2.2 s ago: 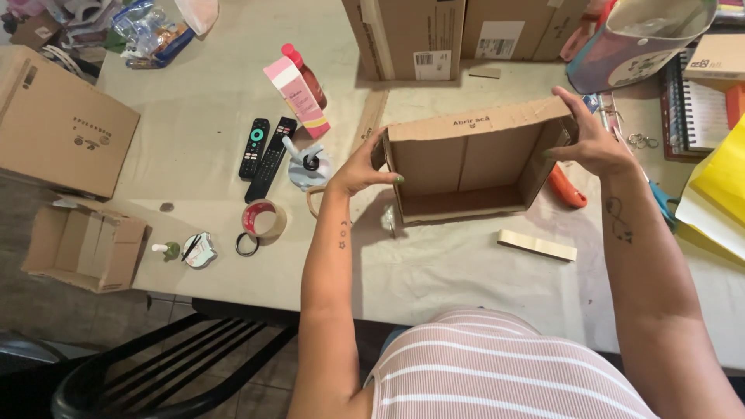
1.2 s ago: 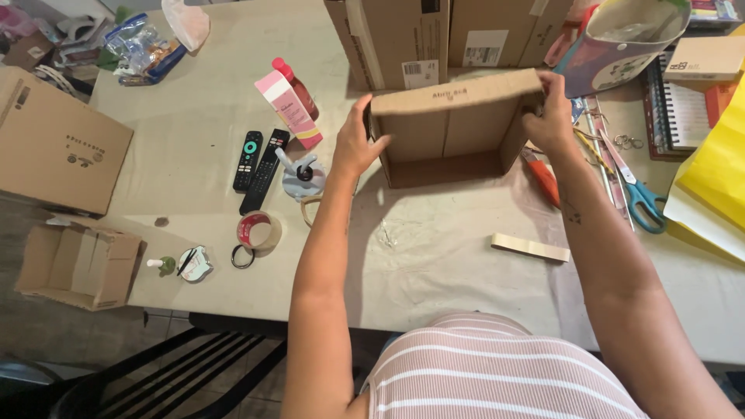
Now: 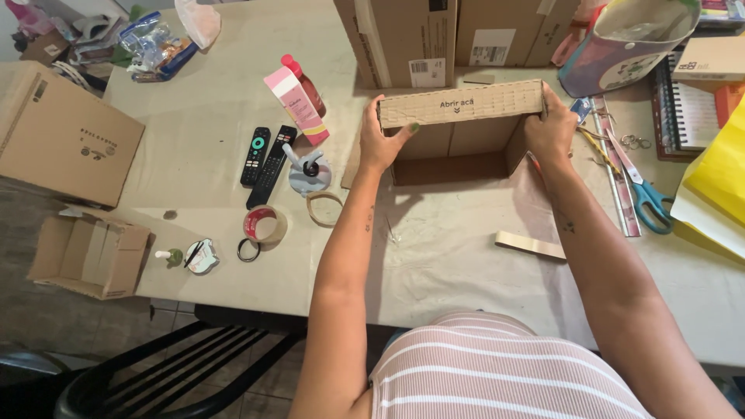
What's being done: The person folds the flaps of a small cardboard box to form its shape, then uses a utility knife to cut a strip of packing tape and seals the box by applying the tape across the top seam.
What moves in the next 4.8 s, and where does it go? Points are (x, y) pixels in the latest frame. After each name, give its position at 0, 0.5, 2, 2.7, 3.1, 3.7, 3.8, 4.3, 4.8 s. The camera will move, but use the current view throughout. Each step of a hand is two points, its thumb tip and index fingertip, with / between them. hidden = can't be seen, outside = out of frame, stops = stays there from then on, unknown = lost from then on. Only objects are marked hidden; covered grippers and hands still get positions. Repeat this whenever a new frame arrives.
small open cardboard box marked 'Abrir acá': (458, 133) (458, 131) (458, 131) (446, 136) (453, 121) (454, 123) (460, 137) (459, 166) (454, 171)
folded cardboard strip with black lettering: hidden hidden hidden (474, 78) (533, 36) (520, 50) (530, 52) (464, 124) (460, 146)
left hand: (418, 122)/(381, 93) (410, 122)/(379, 92) (405, 111)/(391, 90) (372, 79)/(341, 19) (400, 118)/(378, 111) (391, 131)/(384, 122) (392, 136)/(383, 126) (396, 152)/(376, 129) (381, 132)/(332, 84)
right hand: (536, 117)/(539, 82) (535, 126)/(544, 78) (559, 88)/(538, 62) (513, 48)/(486, 9) outside/(519, 45) (559, 63)/(540, 16) (551, 47)/(532, 29) (461, 112)/(456, 123) (456, 138)/(446, 114)

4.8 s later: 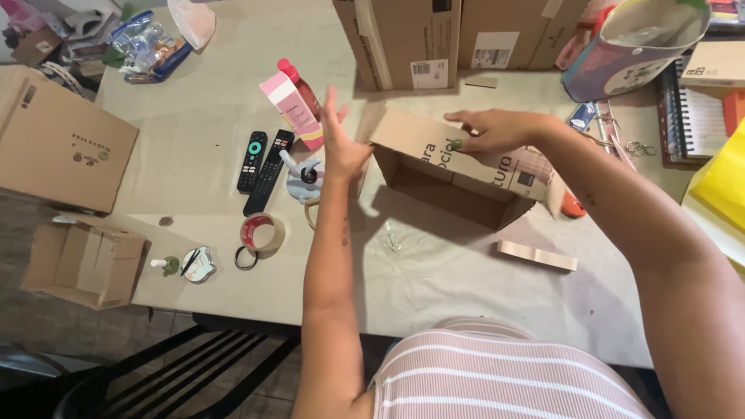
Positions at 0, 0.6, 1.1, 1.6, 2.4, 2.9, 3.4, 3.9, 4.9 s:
small open cardboard box marked 'Abrir acá': (456, 180) (459, 179) (458, 172) (460, 132) (464, 134) stops
folded cardboard strip with black lettering: (463, 155) (464, 150) (465, 144) (464, 99) (467, 103) (467, 103) (466, 101) (467, 101) (473, 101)
left hand: (382, 139)/(331, 90) (387, 151)/(412, 111) (383, 147)/(393, 97) (385, 129)/(377, 81) (388, 131)/(392, 85) (388, 128)/(380, 86) (392, 137)/(383, 88) outside outside
right hand: (459, 147)/(449, 121) (520, 195)/(509, 112) (531, 191)/(560, 122) (542, 126)/(551, 71) (545, 132)/(540, 81) (542, 133)/(543, 77) (545, 135)/(543, 74) (544, 126)/(547, 71) (548, 124)/(552, 71)

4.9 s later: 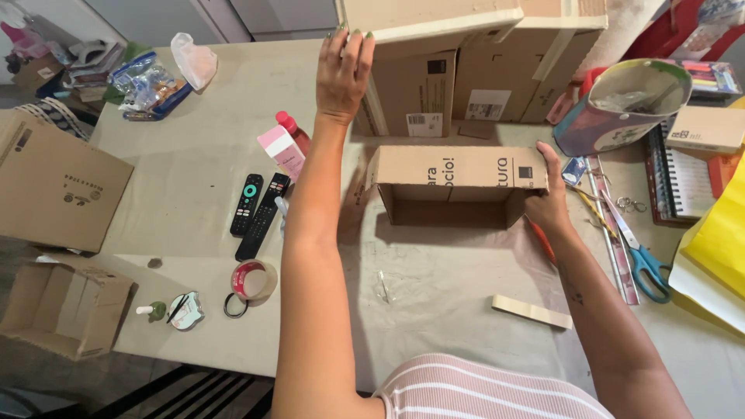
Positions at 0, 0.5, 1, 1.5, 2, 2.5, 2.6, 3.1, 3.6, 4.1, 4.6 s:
small open cardboard box marked 'Abrir acá': (456, 193) (458, 192) (458, 194) (458, 195) (460, 194) (460, 198) (460, 199) (458, 207) (461, 156) (466, 156) (456, 181)
folded cardboard strip with black lettering: (460, 166) (462, 166) (463, 165) (463, 164) (465, 165) (465, 170) (465, 171) (461, 182) (459, 225) (464, 227) (456, 223)
large flat taped cardboard lid: (431, 17) (438, 49) stops
left hand: (356, 43)/(370, 38) (400, 144)/(393, 121) (385, 189)/(381, 154) (393, 195)/(385, 153) (389, 189)/(385, 160) (397, 186)/(381, 176) (395, 187)/(382, 177) (393, 203)/(387, 170) (398, 225)/(376, 200) (397, 225)/(378, 198) (381, 235)/(379, 203)
right hand: (534, 194)/(537, 145) (528, 187)/(542, 141) (536, 188)/(543, 141) (537, 187)/(541, 139) (535, 178)/(542, 138) (533, 203)/(538, 155) (537, 206)/(543, 161) (536, 214)/(534, 170) (522, 212)/(540, 211) (520, 219)/(549, 220) (523, 229)/(534, 205)

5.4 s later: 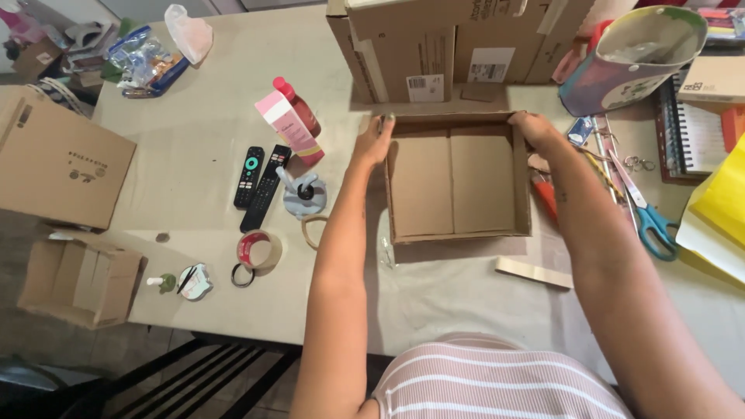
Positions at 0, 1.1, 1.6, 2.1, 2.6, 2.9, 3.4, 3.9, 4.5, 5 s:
left hand: (396, 114)/(383, 118) (390, 146)/(386, 139) (394, 138)/(389, 131) (397, 140)/(389, 133) (393, 151)/(391, 134) (392, 151)/(389, 133) (394, 150)/(391, 133) (393, 148)/(391, 133) (394, 140)/(392, 132) (407, 137)/(385, 122)
right hand: (505, 120)/(512, 125) (501, 141)/(501, 121) (505, 131)/(504, 124) (509, 127)/(507, 129) (505, 135)/(507, 126) (504, 135)/(507, 126) (508, 131)/(510, 122) (510, 133)/(510, 125) (507, 137)/(510, 126) (496, 134)/(527, 98)

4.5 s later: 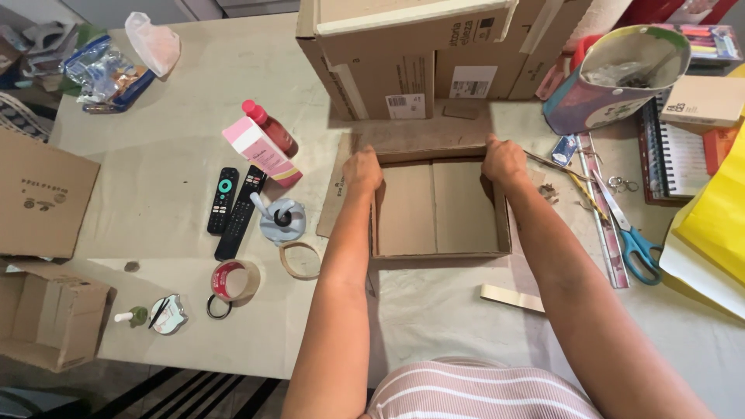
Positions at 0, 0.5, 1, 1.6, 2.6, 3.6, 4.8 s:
small open cardboard box marked 'Abrir acá': (439, 206) (439, 210) (435, 215) (436, 228) stops
folded cardboard strip with black lettering: (432, 155) (432, 159) (430, 177) stops
flattened roll of beige masking tape: (516, 299) (516, 299) (510, 302) (533, 241) (530, 218) (526, 214) (513, 232)
left hand: (371, 168)/(369, 159) (385, 166)/(362, 149) (440, 221)/(434, 200) (531, 271)/(526, 234) (493, 239)/(491, 219) (483, 226)/(490, 259) (519, 211)/(514, 209)
right hand: (488, 160)/(491, 148) (476, 163)/(507, 125) (511, 327)/(513, 288) (540, 256)/(551, 242) (575, 220)/(559, 196) (546, 225)/(548, 203) (524, 224)/(520, 203)

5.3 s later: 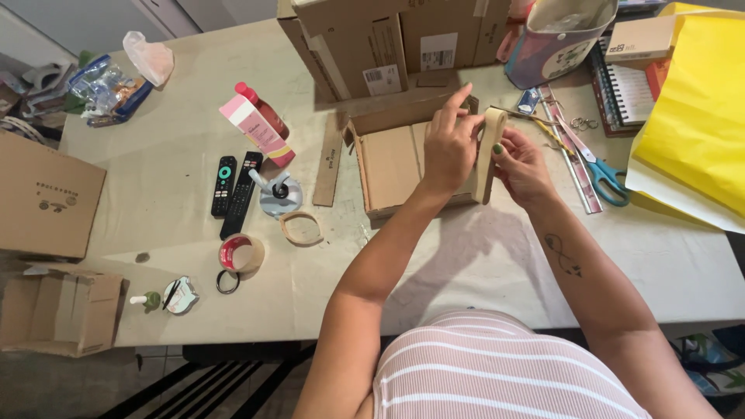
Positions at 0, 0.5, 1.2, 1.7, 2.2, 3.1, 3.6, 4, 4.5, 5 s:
flattened roll of beige masking tape: (489, 155) (492, 151) (520, 143) (506, 157) (501, 166) (538, 164) (537, 177) (525, 171) (529, 179) (533, 183)
left hand: (480, 118)/(478, 121) (478, 134)/(479, 131) (497, 154)/(490, 157) (514, 166)/(484, 123) (498, 146)/(470, 116) (460, 117)/(452, 127) (475, 150)/(444, 142) (502, 174)/(498, 169) (480, 169)/(482, 166) (499, 174)/(500, 171)
right hand: (493, 144)/(490, 129) (499, 140)/(494, 127) (521, 125)/(521, 123) (519, 136)/(496, 148) (492, 169)/(489, 162) (523, 163)/(526, 178) (513, 154)/(515, 175) (506, 169)/(511, 180) (510, 184)/(508, 169) (511, 173)/(509, 171)

